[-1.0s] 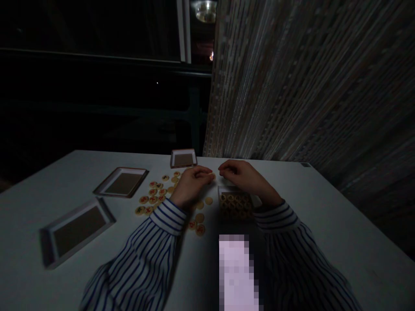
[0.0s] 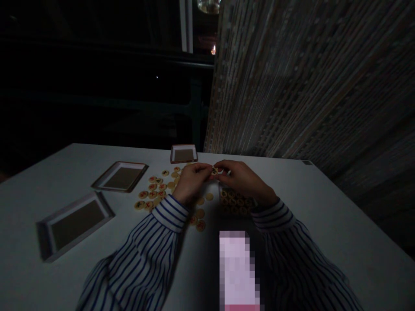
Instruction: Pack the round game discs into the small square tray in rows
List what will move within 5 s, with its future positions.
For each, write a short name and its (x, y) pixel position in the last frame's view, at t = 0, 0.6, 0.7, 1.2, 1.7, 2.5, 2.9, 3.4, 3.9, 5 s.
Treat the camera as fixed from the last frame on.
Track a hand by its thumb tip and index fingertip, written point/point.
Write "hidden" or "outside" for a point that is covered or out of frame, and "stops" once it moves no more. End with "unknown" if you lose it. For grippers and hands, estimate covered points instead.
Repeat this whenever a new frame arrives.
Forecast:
round wooden game disc: (215, 171) (215, 172) (215, 172) (219, 175) (227, 181) (225, 185) hidden hidden hidden hidden
left hand: (214, 169)/(213, 168) (215, 170)/(214, 170) (215, 170)/(214, 170) (215, 177)/(215, 171) (217, 188)/(220, 183) (218, 195)/(221, 188) stops
right hand: (214, 177)/(212, 169) (216, 177)/(212, 170) (216, 177)/(212, 171) (221, 178)/(218, 174) (227, 183)/(228, 183) (225, 187)/(226, 185) (224, 186)/(227, 184) (225, 186)/(226, 185) stops

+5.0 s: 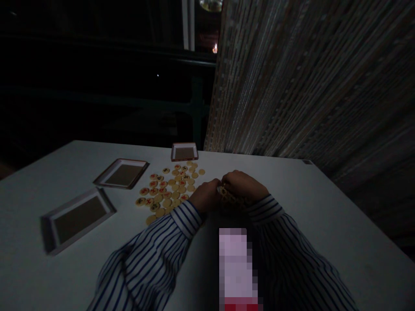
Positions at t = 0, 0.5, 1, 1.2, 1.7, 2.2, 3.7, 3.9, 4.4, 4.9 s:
left hand: (220, 194)/(222, 186) (218, 192)/(222, 185) (216, 188)/(220, 178) (213, 184)/(215, 176) (186, 168)/(187, 162) (172, 169)/(171, 162) (171, 170)/(175, 163) (174, 167)/(176, 161) (179, 164)/(181, 156) (188, 164)/(191, 158)
right hand: (226, 185)/(224, 185) (227, 184)/(227, 183) (228, 179)/(230, 180) (228, 179)/(230, 179) (225, 174)/(225, 172) (220, 171)/(219, 169) (187, 178)/(187, 175) (188, 175)/(188, 172) (194, 172)/(193, 168) (199, 173)/(197, 168)

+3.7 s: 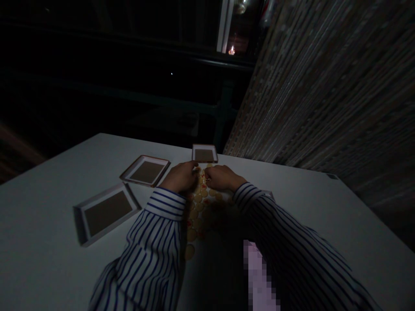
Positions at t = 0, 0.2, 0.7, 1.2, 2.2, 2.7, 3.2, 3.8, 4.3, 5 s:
round wooden game disc: hidden hidden (218, 172) (224, 176) (233, 182) (236, 181) (239, 181) (242, 184) (243, 185) (246, 187)
left hand: (196, 173)/(198, 165) (200, 170)/(200, 164) (206, 167)/(206, 159) (214, 169)/(216, 162) (230, 180)/(232, 170) (234, 180)/(236, 173) (240, 182)/(242, 180) (244, 185)/(243, 181) (248, 185)/(243, 185) (248, 185)/(245, 185)
right hand: (209, 181)/(208, 178) (211, 179)/(210, 176) (219, 177)/(217, 173) (226, 179)/(223, 174) (235, 186)/(234, 180) (242, 185)/(238, 180) (245, 183)/(240, 179) (247, 183)/(242, 181) (249, 184)/(244, 183) (251, 189)/(244, 185)

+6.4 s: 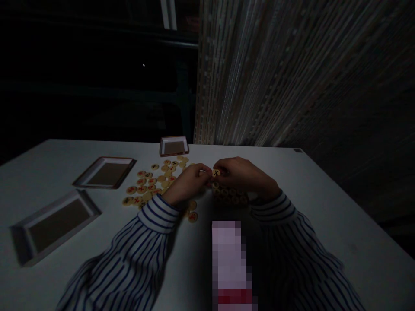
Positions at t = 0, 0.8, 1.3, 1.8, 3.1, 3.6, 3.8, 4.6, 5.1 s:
right hand: (215, 179)/(215, 172) (223, 175)/(223, 170) (225, 177)/(226, 174) (223, 177)/(226, 174) (222, 176)/(224, 176) (223, 176)/(224, 177) stops

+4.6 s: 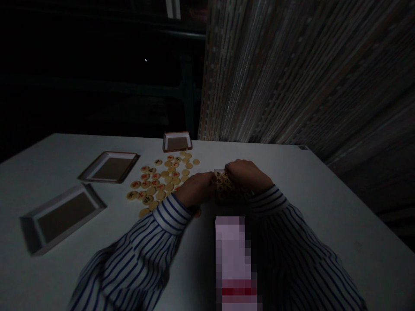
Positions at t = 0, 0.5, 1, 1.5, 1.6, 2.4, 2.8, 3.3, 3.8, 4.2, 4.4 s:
left hand: (215, 184)/(216, 184) (215, 185)/(217, 184) (216, 185)/(217, 184) (210, 179)/(212, 177) (208, 175)/(210, 174) (169, 155)/(170, 154) (161, 158)/(163, 155) (162, 160)/(164, 158) stops
right hand: (230, 171)/(230, 172) (229, 172)/(229, 173) (230, 172)/(229, 173) (232, 166)/(234, 167) (231, 164)/(234, 166) (214, 160)/(212, 158) (192, 157)/(188, 154) (184, 159)/(184, 160) stops

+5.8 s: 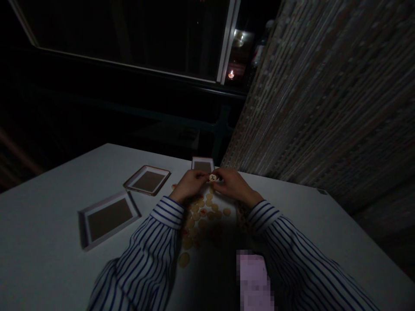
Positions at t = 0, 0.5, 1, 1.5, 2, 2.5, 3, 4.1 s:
round wooden game disc: (213, 178) (222, 182) (228, 188) (239, 195) (243, 198) (245, 199) (246, 197) (257, 201)
left hand: (211, 176)/(212, 179) (219, 181)/(219, 181) (230, 188)/(228, 187) (238, 192)/(238, 194) (243, 196)/(243, 197) (244, 196)/(243, 197) (246, 195)/(245, 195) (242, 203)/(242, 202)
right hand: (214, 183)/(212, 177) (221, 188)/(219, 182) (228, 195)/(227, 187) (238, 202)/(237, 194) (244, 205)/(240, 196) (246, 205)/(242, 196) (248, 203)/(243, 194) (258, 206)/(256, 202)

